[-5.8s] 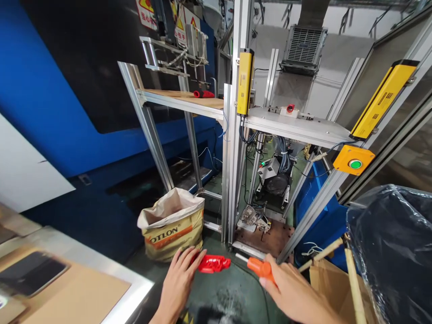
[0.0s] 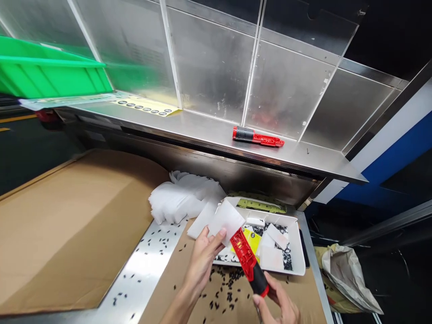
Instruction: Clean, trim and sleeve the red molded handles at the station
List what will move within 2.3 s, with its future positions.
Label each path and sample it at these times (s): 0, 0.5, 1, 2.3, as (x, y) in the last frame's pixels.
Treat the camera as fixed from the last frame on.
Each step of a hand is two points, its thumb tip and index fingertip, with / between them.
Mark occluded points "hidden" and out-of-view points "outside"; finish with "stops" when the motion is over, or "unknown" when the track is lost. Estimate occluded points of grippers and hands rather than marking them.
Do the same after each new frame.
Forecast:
red molded handle with black grip: (248, 261) (245, 262) (226, 285) outside
white foam sleeve: (226, 221) (236, 251) (217, 277) outside
left hand: (228, 227)/(223, 218) (250, 287)/(252, 266) (223, 266)/(229, 263) outside
right hand: (259, 295)/(264, 278) (262, 291)/(276, 266) (259, 295)/(258, 271) outside

